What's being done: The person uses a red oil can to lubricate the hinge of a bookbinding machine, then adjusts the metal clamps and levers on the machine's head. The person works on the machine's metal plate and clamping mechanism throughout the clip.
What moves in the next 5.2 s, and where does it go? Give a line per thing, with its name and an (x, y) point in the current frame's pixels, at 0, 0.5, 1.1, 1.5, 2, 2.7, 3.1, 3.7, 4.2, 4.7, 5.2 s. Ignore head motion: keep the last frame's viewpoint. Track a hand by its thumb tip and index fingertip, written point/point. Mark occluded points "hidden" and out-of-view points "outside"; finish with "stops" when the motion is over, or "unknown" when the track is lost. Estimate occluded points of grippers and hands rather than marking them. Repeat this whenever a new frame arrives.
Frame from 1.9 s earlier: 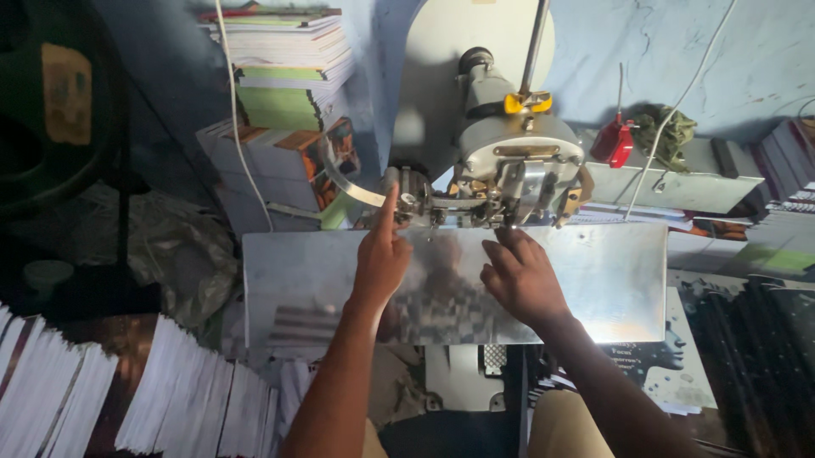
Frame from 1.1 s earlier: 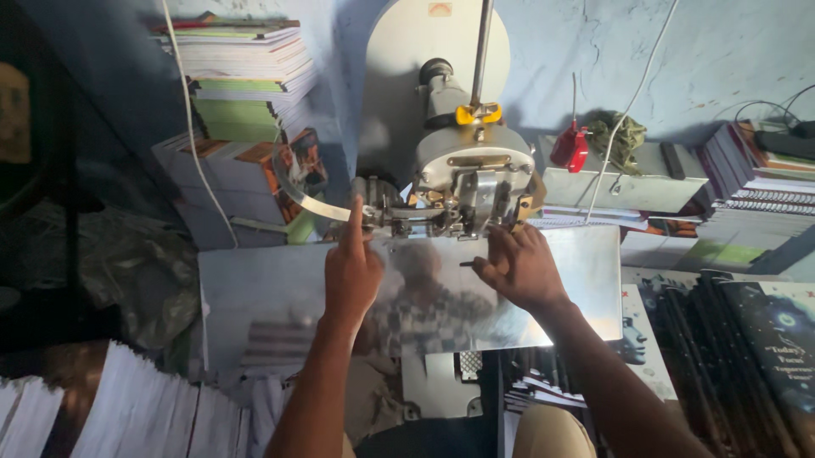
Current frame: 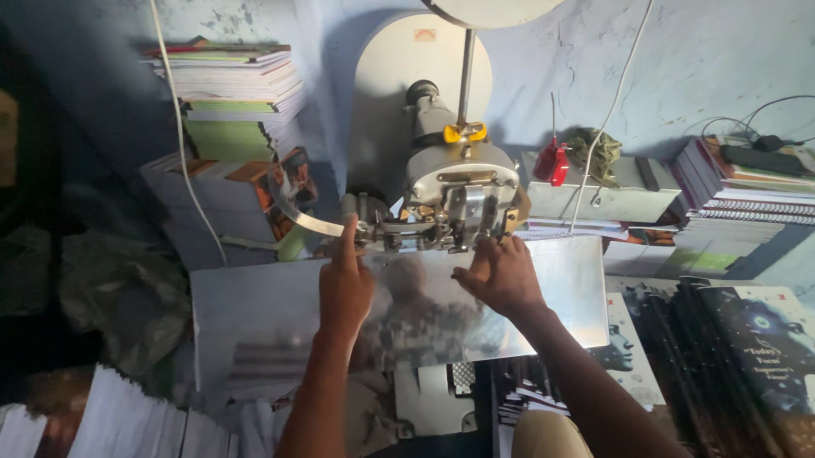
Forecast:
brass hinged lever: (516, 212) (516, 212) (516, 212) (516, 212) (516, 212) (516, 212) (516, 212) (516, 211) (519, 210) (521, 205) (526, 199)
left hand: (361, 264)/(350, 215) (363, 269)/(355, 217) (365, 266)/(356, 214) (367, 266)/(355, 216) (357, 266)/(351, 218) (360, 262)/(339, 215) (359, 267)/(348, 217) (356, 266)/(347, 218) (358, 266)/(349, 218) (360, 265)/(340, 217) (418, 239)/(392, 204)
right hand: (458, 274)/(480, 243) (456, 272)/(483, 246) (460, 269)/(485, 242) (475, 265)/(485, 242) (515, 241)/(512, 244) (516, 230)/(518, 204) (516, 230)/(518, 206) (529, 224)/(527, 216) (526, 227)/(488, 232) (519, 218)/(483, 228) (515, 216)/(481, 235)

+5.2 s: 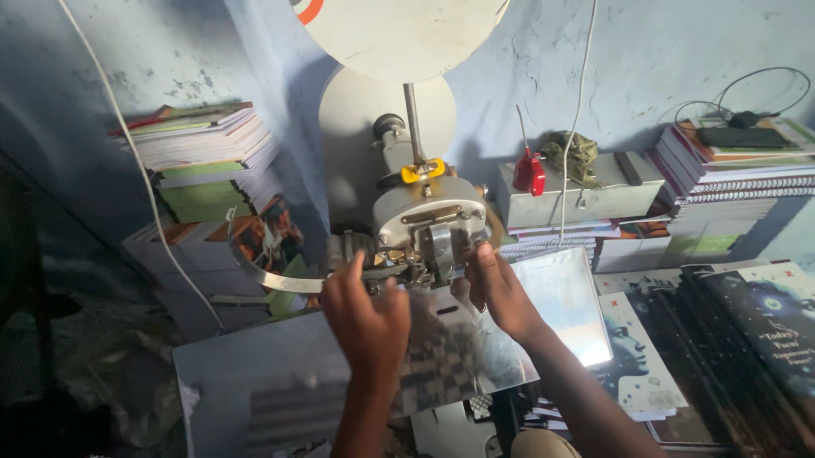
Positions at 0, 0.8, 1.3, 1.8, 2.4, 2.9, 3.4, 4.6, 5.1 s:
brass hinged lever: (492, 229) (492, 217) (492, 206) hidden hidden hidden hidden hidden hidden
left hand: (393, 283)/(360, 252) (449, 235)/(391, 205) stops
right hand: (487, 244)/(459, 266) (481, 222)/(470, 259) (476, 209)/(486, 249) (469, 183)/(478, 207) (482, 187)/(462, 148) (481, 181)/(453, 140) (449, 148)/(485, 186) (456, 136)/(468, 142) (458, 130)/(469, 137)

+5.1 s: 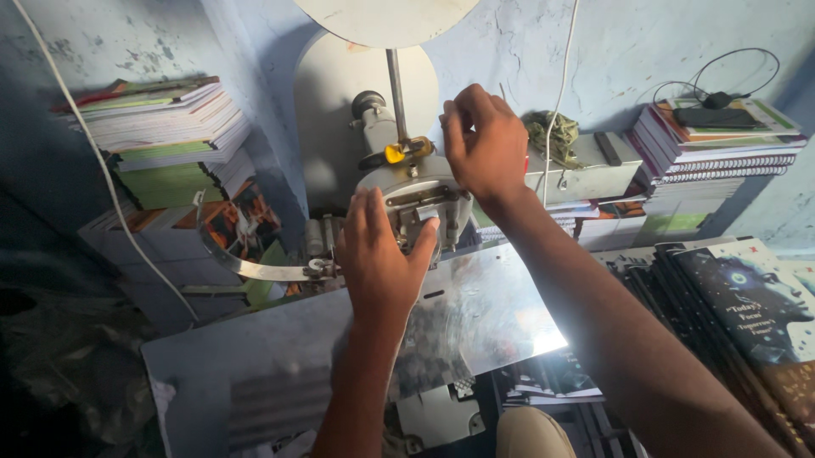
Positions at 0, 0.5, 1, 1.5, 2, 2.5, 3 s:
right hand: (448, 107)/(459, 116) (497, 108)/(488, 124) (491, 201)/(487, 211) (472, 229)/(482, 234) (468, 233)/(476, 239) (496, 179)/(489, 180) (472, 133)/(456, 139)

